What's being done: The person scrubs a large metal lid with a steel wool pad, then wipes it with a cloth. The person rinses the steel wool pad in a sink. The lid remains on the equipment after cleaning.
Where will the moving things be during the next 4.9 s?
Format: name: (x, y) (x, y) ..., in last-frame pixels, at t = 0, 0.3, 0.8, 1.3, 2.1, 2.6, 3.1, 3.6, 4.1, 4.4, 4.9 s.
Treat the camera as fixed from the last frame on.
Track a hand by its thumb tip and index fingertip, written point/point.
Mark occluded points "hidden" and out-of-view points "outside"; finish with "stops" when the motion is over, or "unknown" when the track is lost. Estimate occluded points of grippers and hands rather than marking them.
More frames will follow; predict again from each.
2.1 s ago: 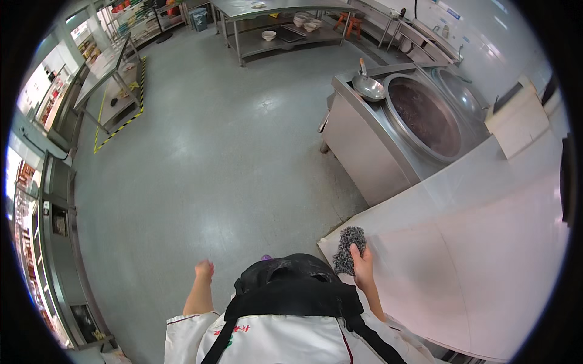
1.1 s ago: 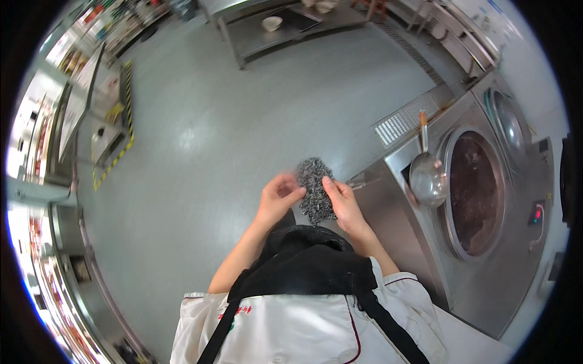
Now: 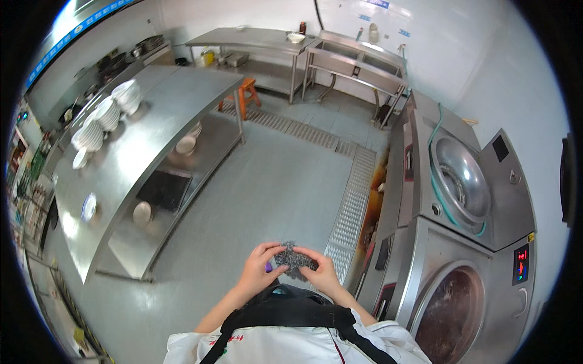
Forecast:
gray steel wool pad: (293, 261) (328, 182) (333, 97) (364, 77) (381, 38) (377, 37) (374, 34) (379, 37) (353, 38) (317, 49) (295, 98)
left hand: (286, 267)/(284, 248) (321, 181)/(323, 167) (326, 96)/(323, 94) (348, 70)/(351, 68) (325, 73)/(324, 74) (334, 74)/(333, 76) (341, 75)/(339, 77) (344, 76)/(342, 78) (348, 90)/(345, 92) (347, 102)/(343, 104) (397, 139)/(395, 136)
right hand: (300, 268)/(294, 248) (329, 192)/(335, 172) (337, 95)/(337, 91) (363, 76)/(364, 76) (381, 37)/(382, 37) (376, 37)/(375, 37) (376, 33)/(375, 33) (380, 35)/(379, 35) (355, 37)/(349, 37) (316, 47)/(312, 49) (293, 95)/(289, 101)

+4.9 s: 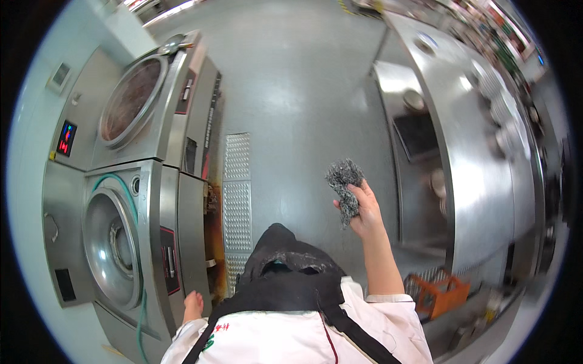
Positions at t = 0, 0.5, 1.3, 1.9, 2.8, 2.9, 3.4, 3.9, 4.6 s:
gray steel wool pad: (345, 187) (339, 62) outside outside (132, 27) (124, 34) (98, 63) (71, 102) (53, 144)
left hand: (193, 289)/(196, 292) (227, 146)/(229, 143) (221, 97)/(223, 98) (201, 55)/(203, 55) (155, 56)/(156, 56) (155, 57)/(156, 56) (113, 85)/(114, 84) (104, 103)/(105, 102) (74, 162)/(74, 161)
right hand: (349, 186)/(348, 172) (341, 62)/(343, 57) outside outside (132, 26)/(130, 28) (123, 33)/(121, 35) (98, 63)/(96, 64) (70, 102)/(69, 104) (53, 143)/(52, 146)

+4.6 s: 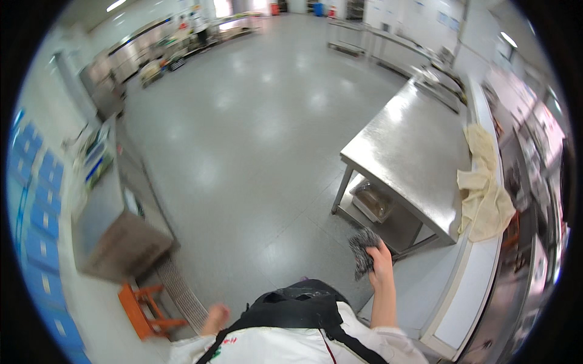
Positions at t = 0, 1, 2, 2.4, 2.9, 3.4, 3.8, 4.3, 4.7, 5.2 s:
gray steel wool pad: (363, 250) (363, 87) (408, 66) (427, 69) (444, 78) (449, 81) (449, 82) (450, 82) (449, 81) (438, 74)
left hand: (223, 306)/(227, 307) (266, 130)/(267, 132) (346, 82)/(347, 84) (354, 70)/(354, 72) (391, 61)/(391, 63) (397, 66)/(396, 68) (404, 65)/(405, 67) (406, 65)/(406, 67) (422, 65)/(424, 67) (435, 72)/(438, 73)
right hand: (367, 249)/(366, 235) (366, 86)/(366, 85) (409, 66)/(410, 66) (427, 69)/(429, 69) (443, 78)/(445, 78) (449, 80)/(450, 81) (447, 81)/(449, 82) (449, 81)/(451, 83) (448, 80)/(450, 81) (436, 73)/(438, 74)

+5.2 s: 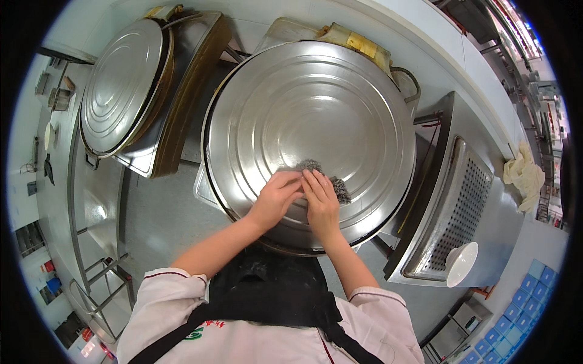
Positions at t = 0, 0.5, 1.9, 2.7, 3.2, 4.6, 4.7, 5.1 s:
gray steel wool pad: (318, 181) (299, 135) (307, 192) (290, 174) (357, 189) (316, 159) (337, 118) (332, 145)
left hand: (299, 193)/(304, 180) (275, 136)/(279, 134) (288, 195)/(293, 193) (266, 175)/(270, 173) (351, 190)/(350, 188) (299, 157)/(304, 154) (317, 108)/(320, 106) (312, 141)/(317, 139)
right hand: (310, 191)/(306, 178) (287, 146)/(286, 128) (299, 205)/(302, 190) (280, 185)/(280, 169) (344, 198)/(354, 183) (309, 172)/(310, 151) (327, 125)/(329, 106) (320, 154)/(324, 135)

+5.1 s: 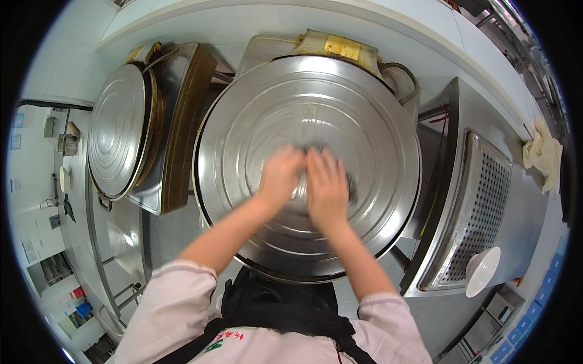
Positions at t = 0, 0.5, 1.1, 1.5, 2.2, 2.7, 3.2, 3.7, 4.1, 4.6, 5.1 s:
gray steel wool pad: (322, 167) (309, 95) (281, 98) (297, 248) (304, 103) (375, 83) (229, 151) (240, 110) (250, 85) (237, 112) (403, 112)
left hand: (299, 167)/(304, 164) (241, 150)/(245, 130) (177, 197)/(167, 177) (200, 189)/(194, 165) (194, 215)/(183, 194) (197, 225)/(185, 206) (183, 232)/(171, 216) (178, 248)/(167, 236) (172, 236)/(163, 221) (176, 246)/(169, 232) (187, 248)/(179, 235)
right hand: (311, 179)/(311, 157) (290, 99)/(293, 83) (265, 109)/(263, 89) (294, 260)/(291, 242) (288, 103)/(293, 86) (363, 84)/(368, 73) (217, 164)/(208, 148) (230, 120)/(226, 104) (243, 98)/(241, 80) (228, 126)/(226, 109) (401, 110)/(406, 97)

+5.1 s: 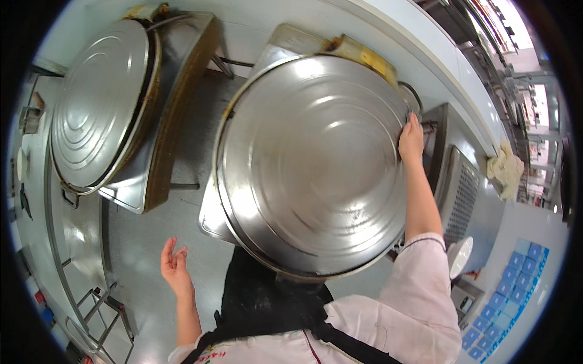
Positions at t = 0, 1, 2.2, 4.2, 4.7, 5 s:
gray steel wool pad: (407, 125) (254, 128) (378, 230) (267, 140) (350, 79) (415, 170)
left hand: (181, 255)/(170, 239) (163, 252)/(152, 234) (212, 255)/(204, 236) (217, 274)/(210, 260) (210, 277)/(203, 264) (215, 266)/(210, 252)
right hand: (407, 123)/(410, 112) (230, 143)/(225, 121) (369, 245)/(375, 231) (244, 154)/(233, 136) (331, 75)/(332, 64) (406, 164)/(411, 150)

